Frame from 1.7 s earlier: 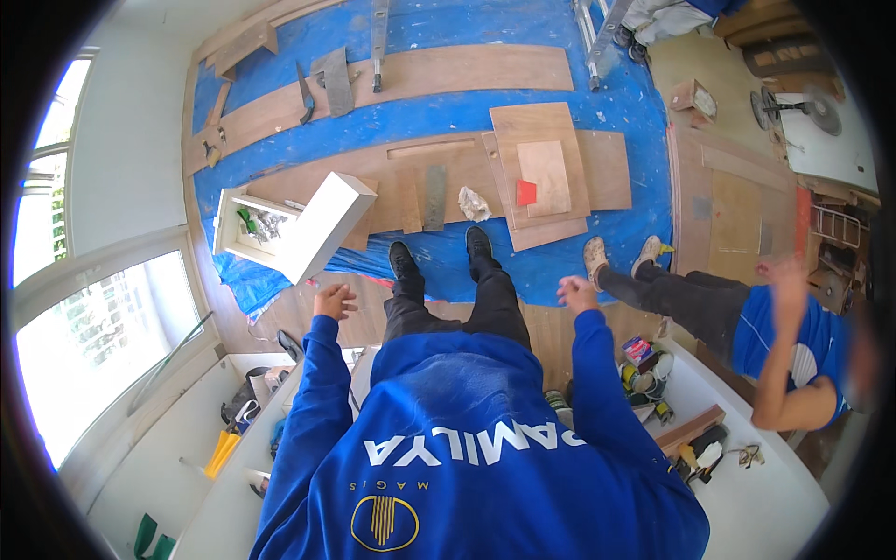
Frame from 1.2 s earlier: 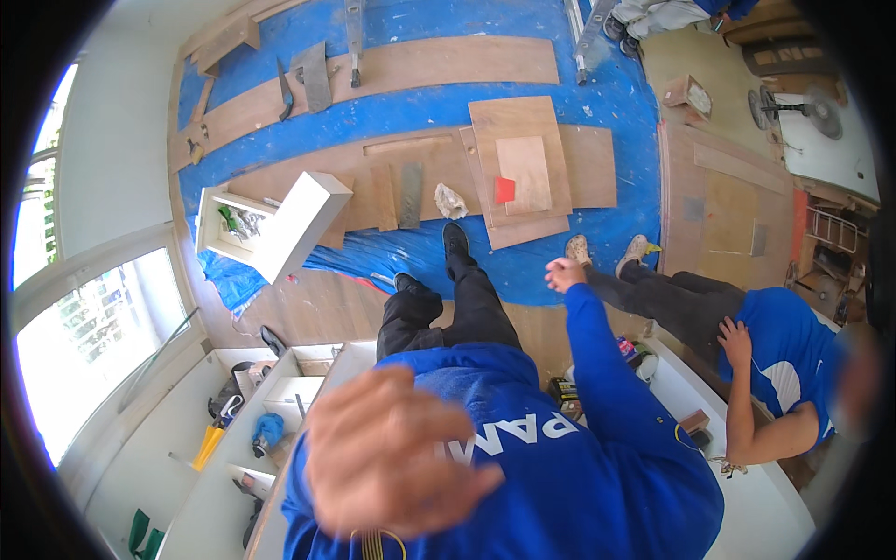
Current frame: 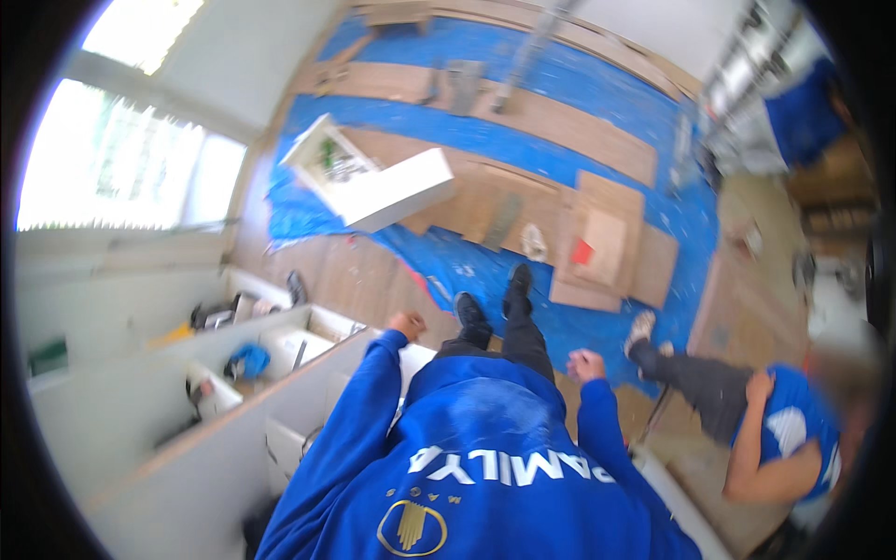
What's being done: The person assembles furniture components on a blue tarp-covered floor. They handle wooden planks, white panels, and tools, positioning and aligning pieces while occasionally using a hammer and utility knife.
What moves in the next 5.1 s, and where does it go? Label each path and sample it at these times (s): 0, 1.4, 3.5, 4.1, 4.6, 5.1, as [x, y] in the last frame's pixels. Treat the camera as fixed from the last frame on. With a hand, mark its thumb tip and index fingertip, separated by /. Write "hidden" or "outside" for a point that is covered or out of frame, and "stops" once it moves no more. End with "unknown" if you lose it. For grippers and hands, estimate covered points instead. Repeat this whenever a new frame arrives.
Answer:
left hand: [426, 327]/[424, 328] [500, 406]/[500, 405] [599, 408]/[604, 396] [629, 502]/[626, 496] [638, 453]/[638, 448] [616, 438]/[614, 429]
right hand: [573, 353]/[569, 357] [526, 231]/[529, 234] [480, 407]/[482, 401] [515, 535]/[512, 529] outside outside

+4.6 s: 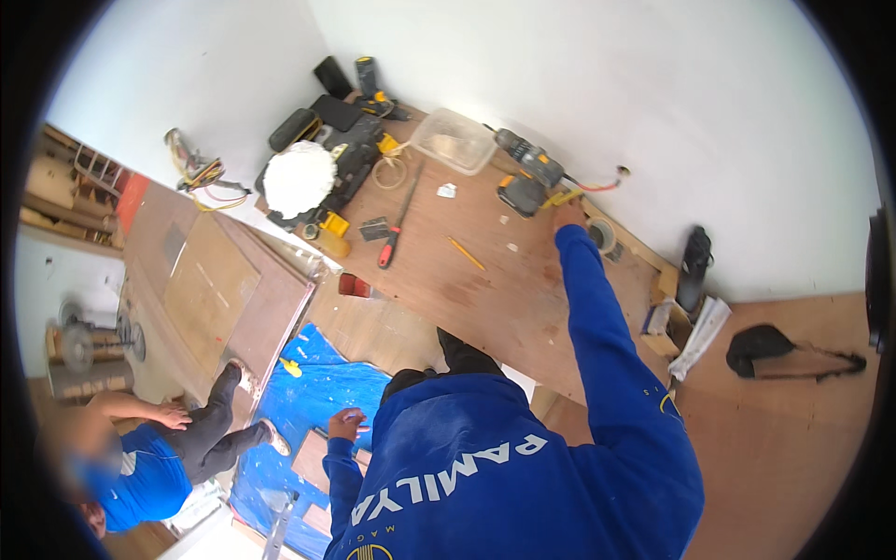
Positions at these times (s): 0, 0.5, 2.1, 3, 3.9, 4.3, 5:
claw hammer with wooden handle: [577, 204] [589, 215] [491, 357] [386, 520] outside outside [412, 550]
left hand: [361, 415]/[360, 410] [388, 422]/[389, 422] [422, 470]/[425, 466] [425, 521]/[435, 510] outside/[474, 558] outside [499, 550]/[500, 543]
right hand: [559, 206]/[564, 197] [573, 207]/[585, 199] [487, 335]/[492, 338] [410, 524]/[418, 519] outside/[460, 551] outside/[469, 555] [418, 544]/[411, 538]

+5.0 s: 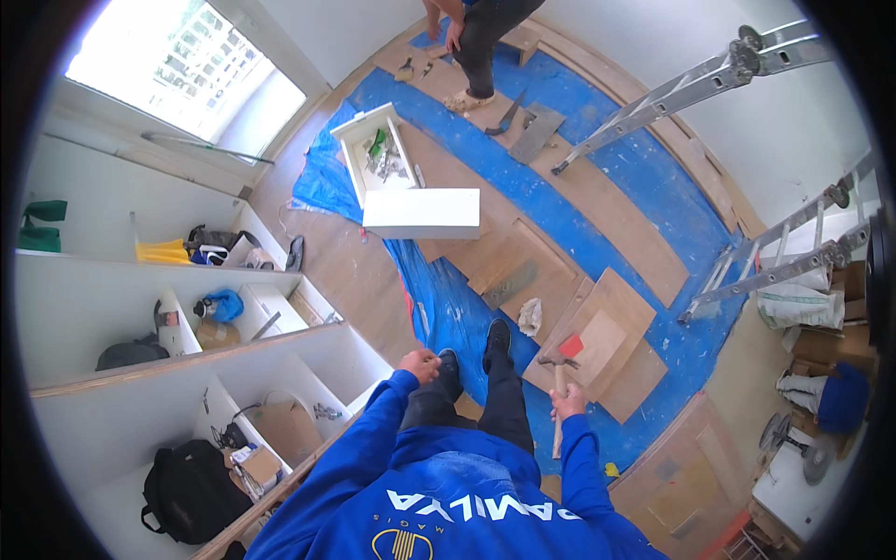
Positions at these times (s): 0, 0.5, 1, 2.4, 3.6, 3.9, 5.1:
claw hammer with wooden handle: [560, 395] [576, 408] [566, 373] [556, 303] stops
left hand: [440, 360]/[438, 364] [503, 437]/[479, 450] [494, 383]/[480, 405] [483, 308]/[483, 304] [481, 285]/[493, 290] [484, 284]/[497, 290] [488, 317]/[501, 314]
right hand: [550, 390]/[557, 391] [569, 402]/[575, 404] [559, 371]/[566, 370] [567, 282]/[569, 284] [546, 253]/[551, 257] [550, 258]/[556, 258] [562, 264]/[567, 267]

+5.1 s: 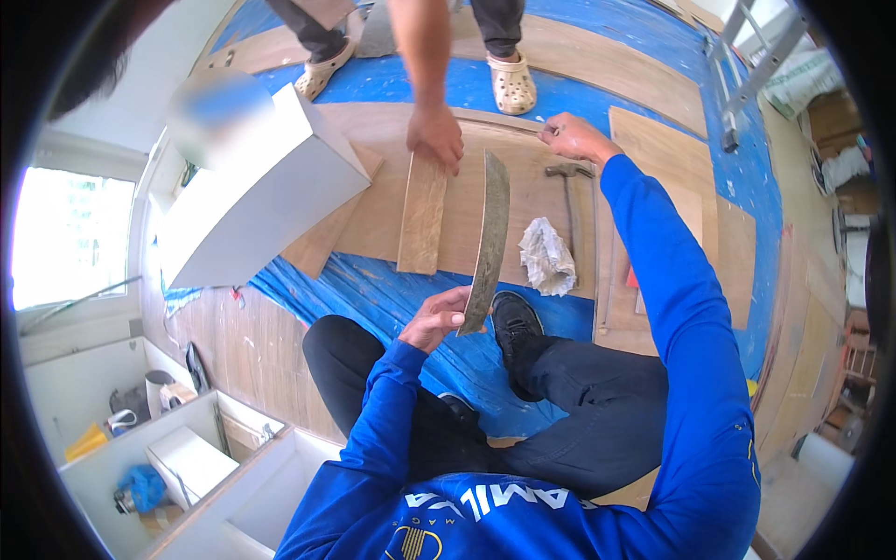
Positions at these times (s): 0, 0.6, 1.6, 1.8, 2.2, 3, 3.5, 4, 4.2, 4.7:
white laminate strip with grey-green back: [489, 241] [509, 247] [404, 233] [417, 229] [439, 226] [445, 223] [448, 212] stops
left hand: [461, 318]/[486, 291] [464, 350]/[492, 304] [417, 321]/[392, 275] [428, 307]/[393, 271] [440, 295]/[404, 266] [444, 289]/[411, 265] [448, 275]/[415, 252] stops
right hand: [538, 136]/[548, 140] [540, 131]/[548, 133] [543, 146]/[551, 144] [522, 140]/[529, 141] [469, 143]/[475, 146] [472, 155]/[473, 154] [475, 147]/[478, 146] stops

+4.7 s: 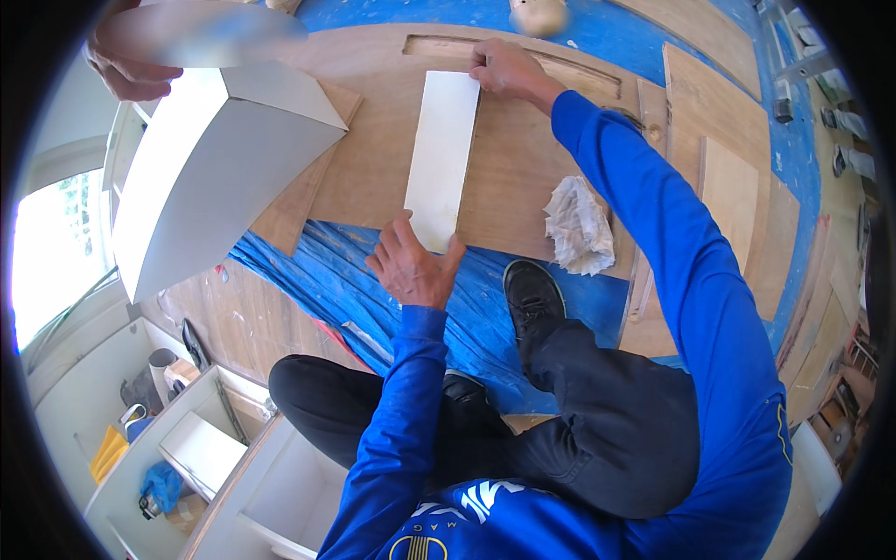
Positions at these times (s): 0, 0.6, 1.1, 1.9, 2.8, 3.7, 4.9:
white laminate strip with grey-green back: [441, 160] [441, 159] [440, 161] [438, 161] [438, 159] [437, 160] [403, 160]
short plywood strip: hidden hidden hidden hidden hidden [461, 173] [443, 166]
left hand: [450, 241]/[406, 213] [451, 240]/[407, 214] [452, 240]/[407, 215] [452, 240]/[407, 215] [449, 240]/[405, 216] [438, 240]/[398, 217] [374, 235]/[382, 220]
right hand: [479, 75]/[479, 73] [481, 77]/[481, 75] [482, 76]/[480, 76] [471, 79]/[479, 77] [468, 70]/[473, 72] [461, 67]/[487, 77] [493, 87]/[473, 77]

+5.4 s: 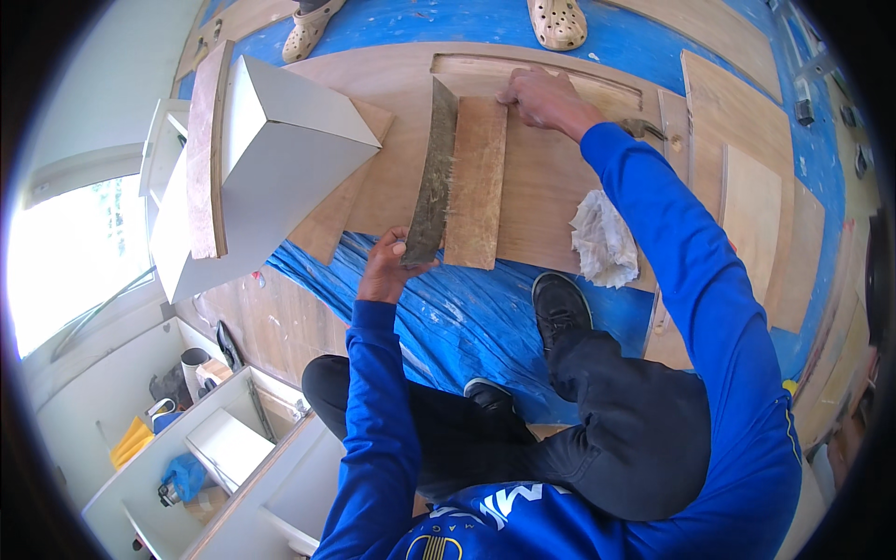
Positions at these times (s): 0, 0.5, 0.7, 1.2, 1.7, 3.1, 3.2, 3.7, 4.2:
white laminate strip with grey-green back: [433, 174] [427, 179] [398, 195] [399, 187] [424, 197] [405, 192] stops
crumpled white rag: [603, 239] [603, 239] [603, 239] [603, 239] [603, 239] [573, 223] [566, 217] [572, 261] [618, 233]
left hand: [399, 243]/[415, 230] [387, 248]/[413, 232] [351, 279]/[383, 248] [360, 247]/[396, 227] [373, 251]/[411, 241] [566, 233]/[590, 233] [555, 225]/[577, 226] [558, 246]/[566, 248] [495, 294]/[476, 290]
right hand: [529, 108]/[508, 103] [526, 102]/[503, 98] [528, 103]/[504, 99] [518, 97]/[507, 95] [520, 87]/[526, 98] [585, 244]/[582, 216] [576, 252]/[570, 214] [573, 261]/[568, 238] [627, 210]/[633, 222]

